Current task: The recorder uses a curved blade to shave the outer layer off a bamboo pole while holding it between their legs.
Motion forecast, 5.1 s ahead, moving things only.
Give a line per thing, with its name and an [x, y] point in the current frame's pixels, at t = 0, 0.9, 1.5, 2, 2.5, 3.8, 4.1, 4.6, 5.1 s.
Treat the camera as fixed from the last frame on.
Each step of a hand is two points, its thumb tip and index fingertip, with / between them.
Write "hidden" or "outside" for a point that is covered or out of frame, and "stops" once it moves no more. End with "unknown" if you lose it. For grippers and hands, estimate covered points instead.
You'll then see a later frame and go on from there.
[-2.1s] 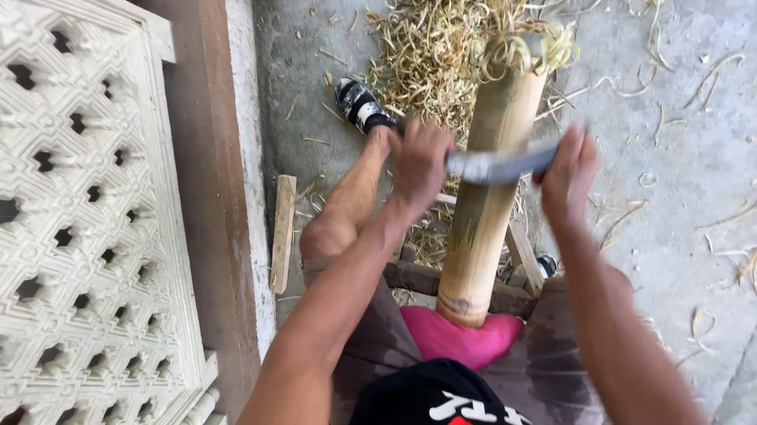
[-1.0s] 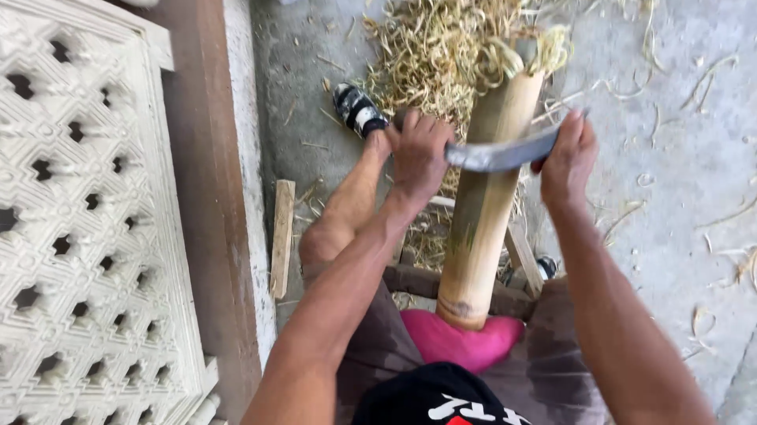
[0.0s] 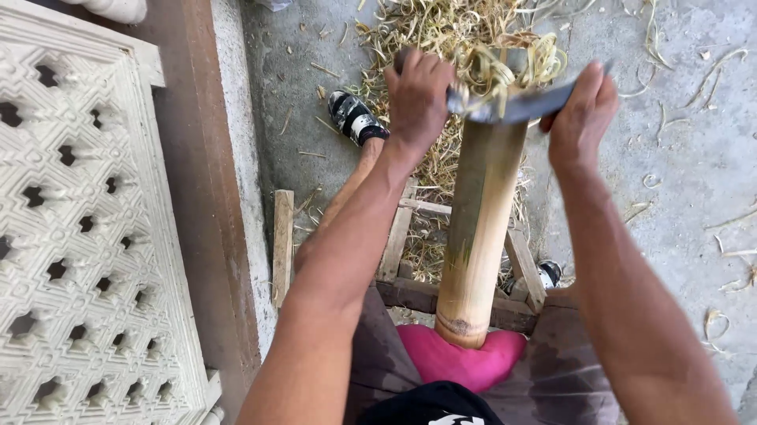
curved metal blade: [503, 110] [472, 262] [503, 101] [414, 123] [423, 153] [462, 249] [473, 201] [490, 112] [465, 288]
left hand: [457, 73]/[450, 85] [440, 223]/[427, 233] [462, 60]/[449, 75] [428, 151]/[429, 170] [437, 188]/[445, 198] [427, 218]/[423, 226] [440, 164]/[428, 175] [455, 69]/[444, 84] [437, 254]/[426, 261]
right hand: [601, 63]/[576, 90] [547, 235]/[528, 252] [599, 69]/[571, 95] [506, 210]/[529, 198] [448, 276]/[470, 235] [533, 219]/[512, 234] [552, 170]/[527, 187] [581, 78]/[552, 95] [529, 260]/[510, 276]

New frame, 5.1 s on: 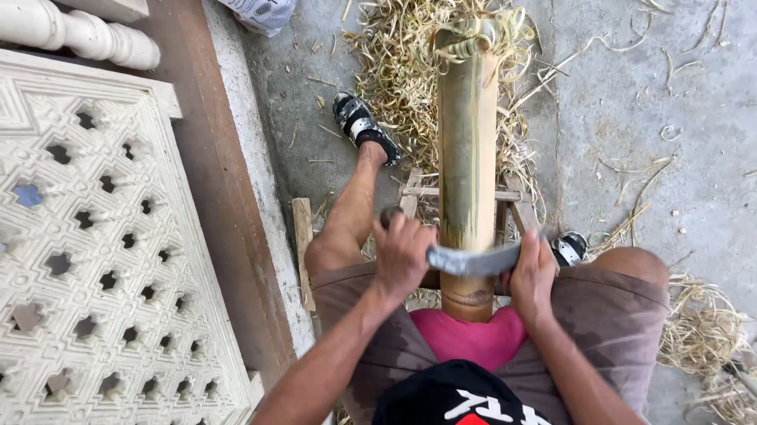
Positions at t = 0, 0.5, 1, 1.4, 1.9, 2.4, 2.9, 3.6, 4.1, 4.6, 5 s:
curved metal blade: [471, 263] [470, 232] [468, 123] [475, 99] [470, 268] [466, 170] [483, 61] [476, 240] [474, 167] [486, 48] [469, 237]
left hand: [437, 232]/[427, 240] [433, 204]/[425, 211] [431, 83]/[419, 100] [435, 62]/[426, 75] [437, 233]/[429, 242] [433, 134]/[420, 148] [439, 17]/[432, 28] [442, 204]/[433, 212] [447, 125]/[432, 134] [443, 7]/[444, 9] [434, 207]/[427, 218]
right hand: [533, 228]/[518, 247] [534, 201]/[516, 219] [546, 81]/[523, 106] [552, 55]/[530, 83] [530, 243]/[510, 259] [540, 139]/[518, 160] [555, 36]/[531, 60] [537, 210]/[516, 228] [542, 142]/[521, 160] [564, 24]/[538, 48] [539, 197]/[523, 215]

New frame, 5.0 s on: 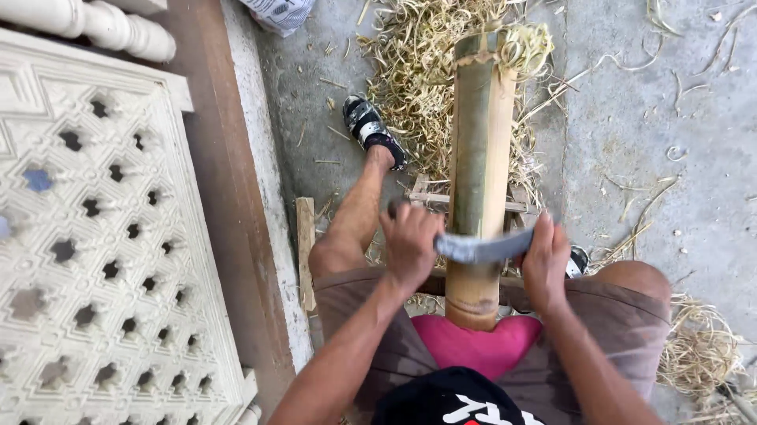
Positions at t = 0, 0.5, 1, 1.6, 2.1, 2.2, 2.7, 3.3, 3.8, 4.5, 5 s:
curved metal blade: [478, 250] [475, 213] [485, 104] [480, 256] [476, 207] [478, 188] [487, 84] [481, 277] [480, 207] [485, 178] [479, 228]
left hand: [444, 219]/[436, 230] [437, 184]/[430, 196] [443, 69]/[436, 85] [444, 223]/[436, 233] [438, 178]/[428, 192] [438, 158]/[430, 173] [444, 56]/[439, 69] [442, 237]/[435, 247] [443, 167]/[432, 179] [445, 154]/[441, 163] [443, 189]/[433, 199]
right hand: [549, 213]/[532, 231] [547, 170]/[529, 191] [569, 51]/[544, 77] [548, 217]/[532, 234] [550, 166]/[533, 186] [553, 144]/[534, 165] [576, 22]/[554, 52] [549, 237]/[532, 253] [556, 168]/[537, 188] [559, 143]/[542, 164] [554, 198]/[532, 216]

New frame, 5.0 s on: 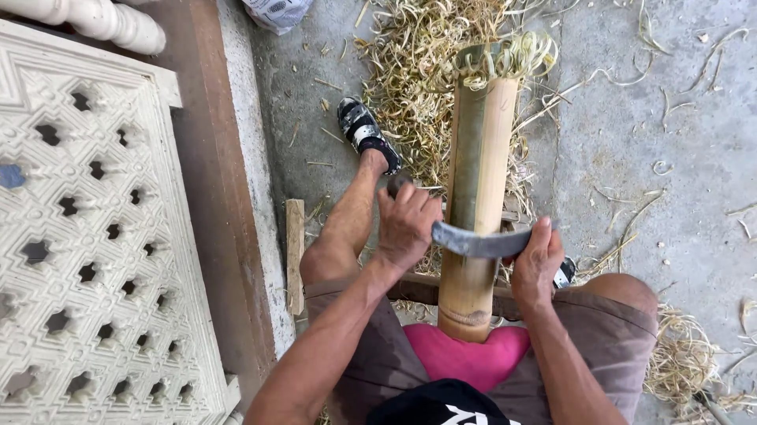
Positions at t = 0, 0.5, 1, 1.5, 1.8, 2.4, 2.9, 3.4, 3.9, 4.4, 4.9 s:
curved metal blade: [477, 244] [500, 89] [423, 130] [430, 146] [432, 157] [462, 262] [473, 305] [482, 181] [499, 104] [469, 282] [482, 159]
left hand: [444, 204]/[433, 213] [461, 45]/[453, 57] [430, 167]/[436, 184] [443, 188]/[448, 204] [444, 197]/[451, 209] [430, 243]/[418, 255] [438, 271]/[430, 279] [443, 150]/[436, 162] [460, 79]/[451, 89] [436, 250]/[427, 260] [447, 124]/[438, 138]
right hand: [550, 219]/[529, 234] [588, 50]/[562, 77] [464, 248]/[505, 218] [451, 269]/[480, 234] [451, 272]/[476, 238] [523, 263]/[512, 259] [537, 276]/[519, 293] [558, 139]/[535, 164] [583, 72]/[563, 98] [535, 257]/[516, 269] [565, 119]/[541, 139]

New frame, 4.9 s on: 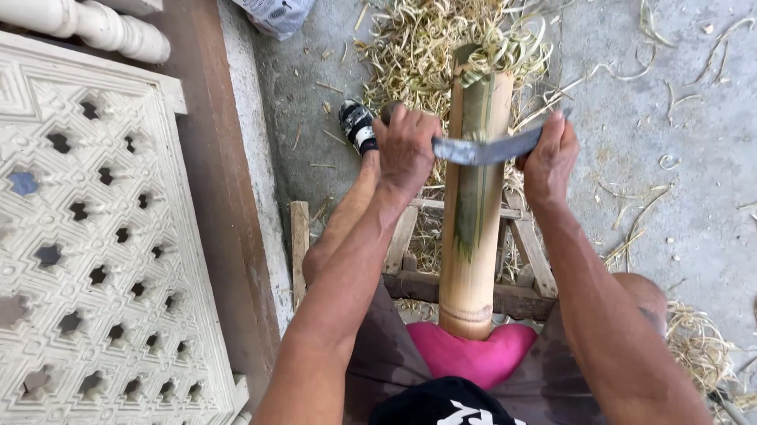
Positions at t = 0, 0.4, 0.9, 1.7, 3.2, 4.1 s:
curved metal blade: [479, 153] [489, 84] [472, 284] [479, 155] [482, 124] [476, 260]
left hand: [442, 120]/[434, 134] [447, 59]/[440, 72] [437, 248]/[430, 256] [443, 119]/[434, 129] [448, 89]/[435, 104] [441, 226]/[433, 233]
right hand: [562, 109]/[538, 131] [571, 46]/[550, 73] [537, 256]/[519, 268] [558, 121]/[536, 140] [561, 86]/[537, 108] [540, 234]/[520, 251]

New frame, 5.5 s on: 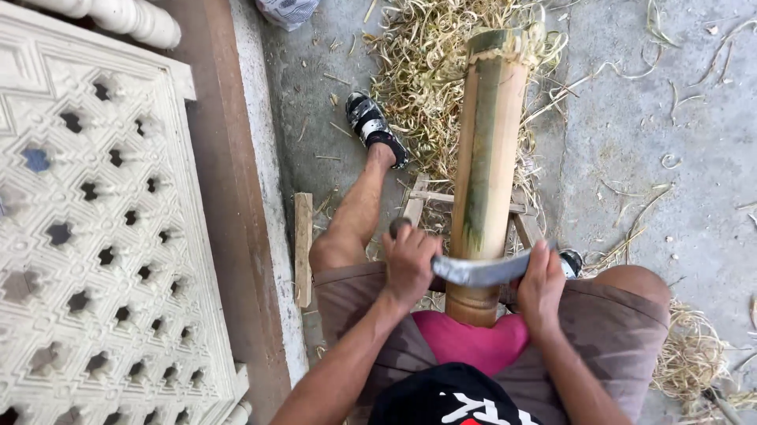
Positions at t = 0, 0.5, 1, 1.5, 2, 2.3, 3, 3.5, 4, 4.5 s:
curved metal blade: [475, 273] [477, 205] [494, 88] [483, 248] [477, 253] [475, 248] [501, 66] [478, 266] [499, 88] [413, 191]
bamboo pole: [485, 181] [485, 181] [485, 181] [485, 181] [485, 181] [485, 181] [485, 181] [485, 181] [485, 181] [496, 192]
left hand: [442, 240]/[434, 249] [442, 176]/[431, 188] [457, 55]/[446, 70] [449, 212]/[439, 220] [438, 214]/[428, 224] [438, 208]/[428, 220] [453, 41]/[448, 58] [443, 228]/[434, 236] [461, 55]/[450, 65] [427, 216]/[427, 228]
right hand: [544, 239]/[527, 255] [550, 163]/[531, 185] [587, 34]/[562, 61] [551, 219]/[534, 237] [546, 221]/[528, 241] [548, 217]/[529, 235] [590, 25]/[567, 51] [545, 240]/[526, 257] [586, 53]/[562, 77] [459, 245]/[522, 219]

